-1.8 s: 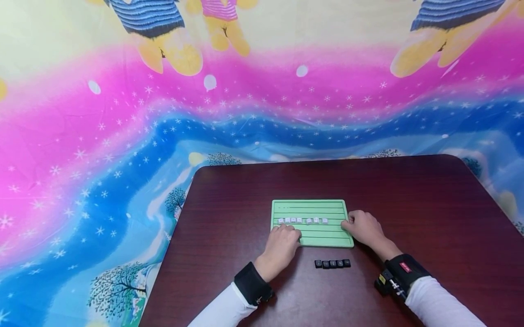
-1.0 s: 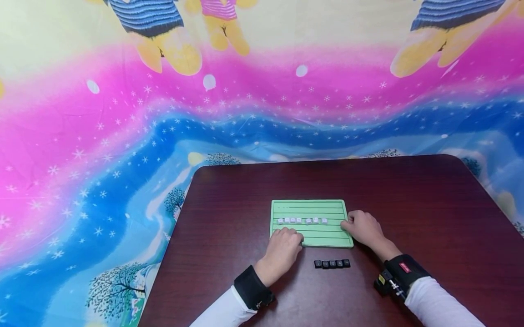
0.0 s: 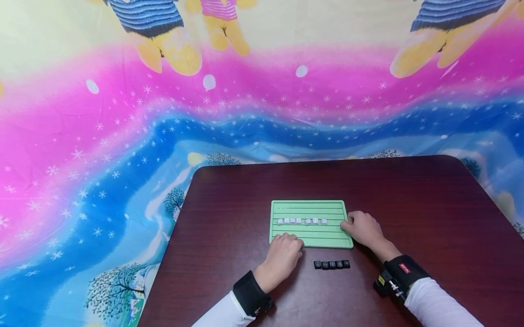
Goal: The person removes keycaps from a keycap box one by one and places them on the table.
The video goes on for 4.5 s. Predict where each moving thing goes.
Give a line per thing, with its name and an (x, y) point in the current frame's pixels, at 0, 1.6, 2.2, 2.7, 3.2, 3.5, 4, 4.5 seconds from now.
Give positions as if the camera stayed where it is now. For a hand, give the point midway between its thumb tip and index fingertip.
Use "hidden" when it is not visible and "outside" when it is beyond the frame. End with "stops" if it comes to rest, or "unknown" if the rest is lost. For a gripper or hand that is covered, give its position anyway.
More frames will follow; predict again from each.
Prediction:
black keycap: (303, 249) (307, 257) (311, 261) hidden hidden hidden (311, 264) (311, 264)
left hand: (304, 253) (309, 261) (313, 264) (314, 265) (315, 266) (315, 266) (314, 261) (307, 253)

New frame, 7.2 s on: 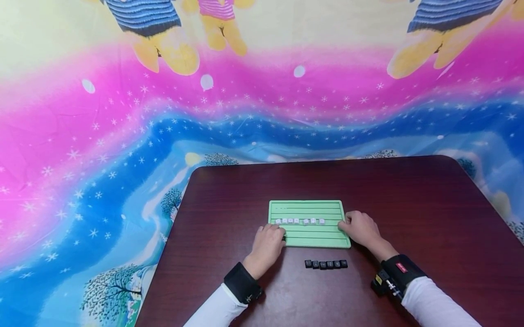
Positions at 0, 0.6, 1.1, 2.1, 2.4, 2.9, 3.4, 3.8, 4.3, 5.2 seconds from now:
black keycap: (284, 239) (284, 239) (284, 236) (288, 239) (289, 241) (292, 245) (295, 250) (299, 257) (302, 263) hidden
left hand: (287, 241) (286, 242) (287, 239) (292, 242) (293, 245) (295, 250) (297, 255) (300, 260) (304, 267) (305, 268)

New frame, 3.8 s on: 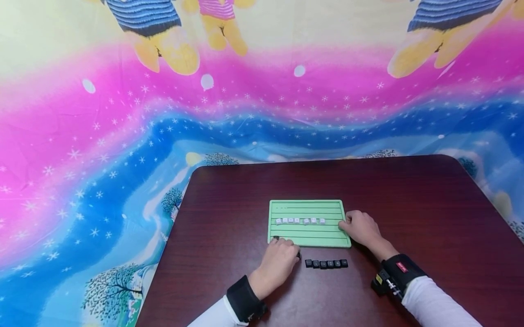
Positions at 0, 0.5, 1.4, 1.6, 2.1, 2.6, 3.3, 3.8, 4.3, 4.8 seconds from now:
left hand: (300, 259) (304, 266) (306, 267) (306, 268) (306, 266) (303, 259) (298, 252) (293, 247) (288, 242) (284, 241)

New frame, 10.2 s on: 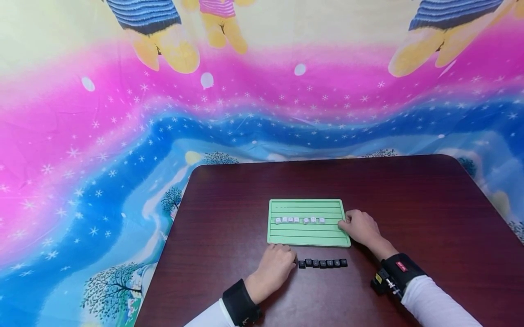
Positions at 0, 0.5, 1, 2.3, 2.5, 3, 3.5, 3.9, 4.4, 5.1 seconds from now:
left hand: (297, 265) (298, 266) (298, 266) (299, 262) (299, 260) (299, 255) (299, 250) (301, 242) (306, 237) (312, 228)

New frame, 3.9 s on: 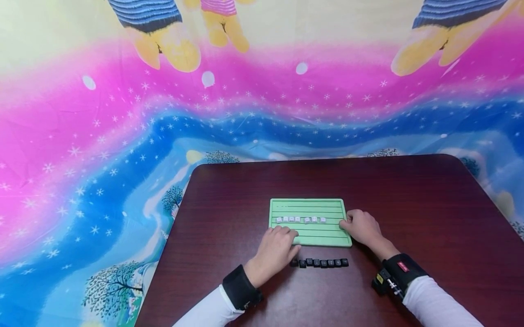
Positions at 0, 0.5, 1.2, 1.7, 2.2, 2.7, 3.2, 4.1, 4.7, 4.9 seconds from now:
left hand: (302, 241) (306, 236) (313, 228) (317, 227) (323, 225) (327, 223) stops

